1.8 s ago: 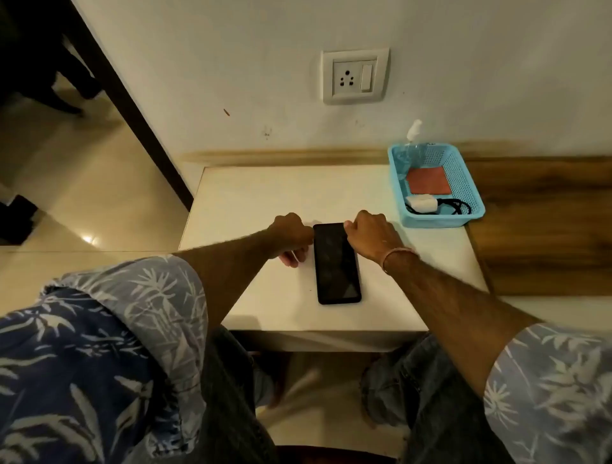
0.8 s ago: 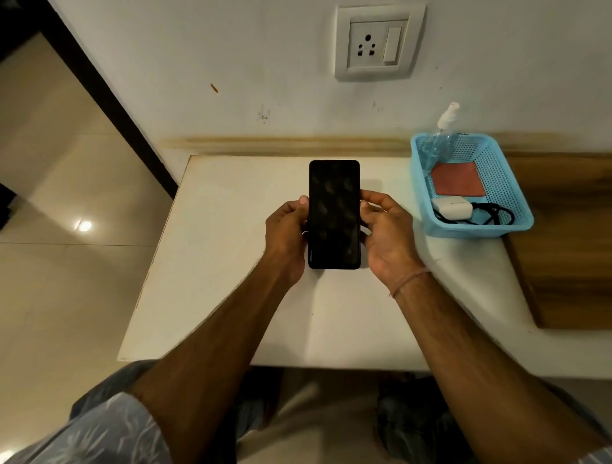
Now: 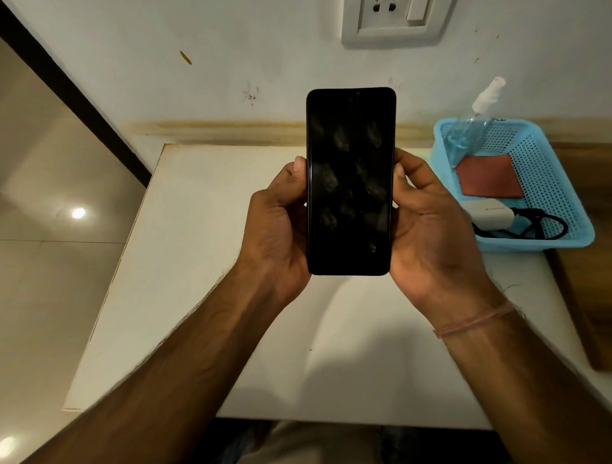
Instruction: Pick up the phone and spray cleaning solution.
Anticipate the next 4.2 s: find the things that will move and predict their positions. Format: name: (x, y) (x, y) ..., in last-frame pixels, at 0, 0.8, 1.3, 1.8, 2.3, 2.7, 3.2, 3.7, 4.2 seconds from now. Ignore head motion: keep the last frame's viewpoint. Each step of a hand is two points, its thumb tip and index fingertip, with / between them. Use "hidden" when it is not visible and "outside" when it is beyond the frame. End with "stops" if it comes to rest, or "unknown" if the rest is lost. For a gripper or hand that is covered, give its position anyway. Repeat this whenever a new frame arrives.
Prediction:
black smartphone: (350, 182) (349, 180) (344, 182) (340, 190) (341, 187) (341, 188) (336, 186) stops
clear spray bottle: (472, 126) (472, 126) (472, 126) (472, 126) (472, 126) (476, 130) (461, 97) (407, 220) (422, 234)
left hand: (311, 169)/(334, 174) (308, 165)/(334, 165) (300, 165)/(331, 166) (299, 163)/(338, 170) (305, 161)/(336, 165) (305, 160)/(336, 163) (300, 158)/(331, 162) (298, 158)/(346, 167) (296, 163)/(331, 176)
right hand: (393, 167)/(372, 150) (386, 171)/(371, 152) (381, 169)/(368, 153) (378, 173)/(365, 158) (464, 123)/(513, 100) (455, 129)/(501, 93) (461, 72)/(507, 9) (409, 179)/(374, 123) (418, 207)/(394, 107)

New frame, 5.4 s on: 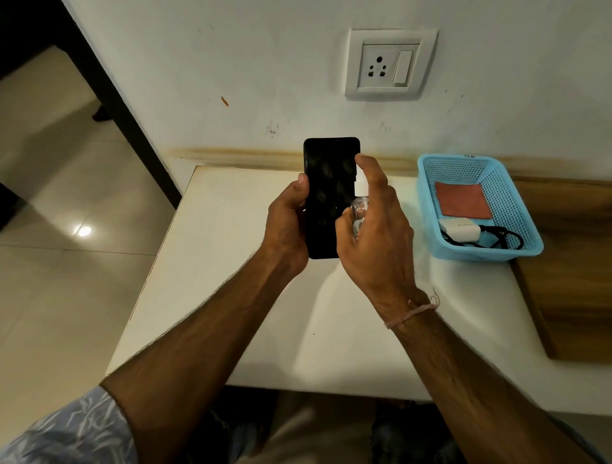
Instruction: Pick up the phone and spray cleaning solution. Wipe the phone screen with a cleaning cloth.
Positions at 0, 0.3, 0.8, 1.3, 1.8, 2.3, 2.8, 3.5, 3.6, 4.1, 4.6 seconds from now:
black smartphone: (333, 198) (333, 198) (332, 197) (326, 192) stops
clear spray bottle: (361, 210) (362, 212) (351, 223) (347, 242) (364, 248) (399, 170) (395, 173) (402, 166) stops
left hand: (306, 180)/(327, 188) (305, 180)/(326, 185) (305, 179)/(326, 186) (297, 175)/(320, 184) (295, 174)/(316, 180) (294, 170)/(316, 175) (293, 172)/(315, 174) (298, 170)/(320, 172) stops
right hand: (346, 207)/(365, 156) (347, 206)/(363, 159) (336, 218)/(352, 164) (333, 237)/(348, 186) (346, 244)/(366, 198) (382, 165)/(407, 150) (374, 173)/(398, 158) (474, 147)/(476, 158) (473, 173)/(477, 177) (448, 191)/(462, 195) (446, 187)/(465, 189)

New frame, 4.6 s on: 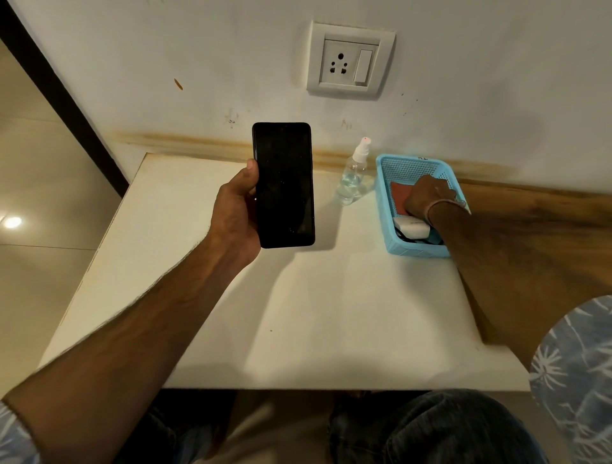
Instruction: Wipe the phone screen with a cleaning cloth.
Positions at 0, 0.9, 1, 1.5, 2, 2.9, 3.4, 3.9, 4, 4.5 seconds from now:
salmon-pink cleaning cloth: (404, 199) (425, 150) (411, 127) (341, 140) (338, 170) (343, 186) (334, 177) (297, 188) (303, 175) (292, 179)
left hand: (257, 163)/(279, 167) (256, 161)/(280, 165) (256, 161)/(281, 165) (253, 162)/(278, 164) (257, 164)/(280, 170) (260, 167)/(282, 173) (261, 166)/(281, 173) (254, 163)/(292, 173) (254, 165)/(292, 172) (259, 162)/(300, 170)
right hand: (400, 186)/(418, 189) (413, 163)/(416, 149) (402, 148)/(415, 125) (352, 167)/(345, 145) (342, 186)/(337, 165) (353, 176)/(363, 168) (343, 179)/(343, 164) (325, 197)/(306, 178) (335, 189)/(316, 170) (315, 205)/(312, 178)

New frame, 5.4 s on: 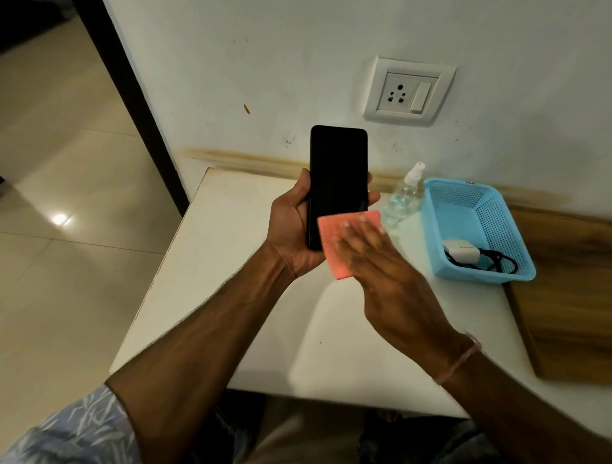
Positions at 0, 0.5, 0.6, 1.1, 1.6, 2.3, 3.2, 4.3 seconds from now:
salmon-pink cleaning cloth: (350, 243) (339, 255) (369, 227) (343, 253) (349, 132) (355, 150) (340, 136) (325, 259)
left hand: (313, 174)/(359, 181) (315, 174)/(361, 182) (317, 175)/(359, 181) (318, 178)/(362, 187) (317, 176)/(355, 178) (315, 167)/(358, 170) (314, 169)/(351, 167) (308, 169)/(358, 180)
right hand: (373, 269)/(345, 231) (358, 278)/(335, 239) (376, 257)/(360, 216) (340, 274)/(329, 233) (336, 155)/(338, 114) (345, 170)/(346, 128) (328, 161)/(327, 121) (317, 289)/(311, 247)

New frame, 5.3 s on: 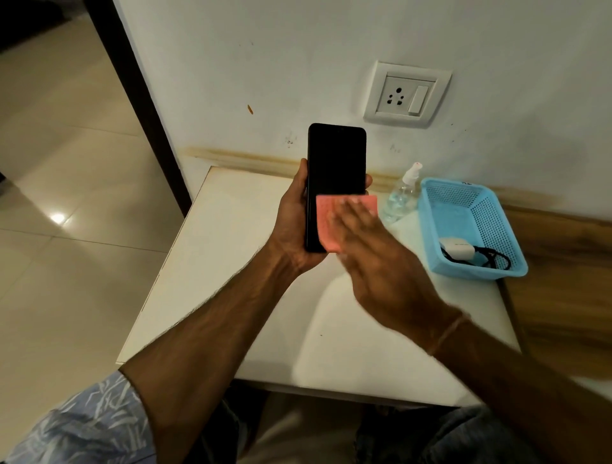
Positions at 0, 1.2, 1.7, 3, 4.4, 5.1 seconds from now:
salmon-pink cleaning cloth: (347, 224) (354, 140) (327, 153) (342, 144) (331, 151) (314, 170)
left hand: (314, 164)/(362, 176) (323, 174)/(358, 177) (314, 172)/(346, 174) (311, 169)/(348, 171) (321, 173)/(348, 177) (321, 172)/(349, 174)
right hand: (344, 236)/(338, 199) (325, 176)/(327, 134) (323, 176)/(318, 135) (340, 168)/(337, 130) (338, 179)/(320, 164) (327, 191)/(311, 179)

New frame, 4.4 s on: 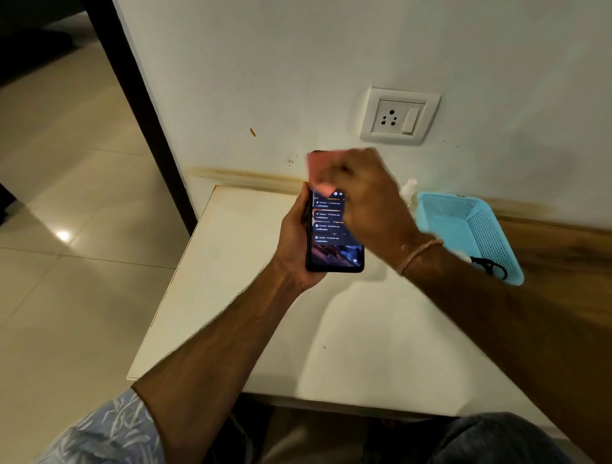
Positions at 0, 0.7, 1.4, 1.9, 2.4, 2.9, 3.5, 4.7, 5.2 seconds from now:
black smartphone: (336, 212) (331, 207) (335, 209) (338, 210) (334, 209) (337, 209) (335, 211) (341, 219) (343, 223)
salmon-pink cleaning cloth: (330, 172) (315, 190) (317, 188) (344, 151) (325, 195) (352, 181) (325, 230) (336, 178) (336, 181)
right hand: (337, 197)/(320, 184) (327, 209)/(312, 198) (337, 190)/(321, 181) (353, 179)/(334, 141) (343, 218)/(311, 188) (367, 206)/(342, 169) (352, 261)/(310, 233) (336, 201)/(319, 163) (336, 206)/(319, 168)

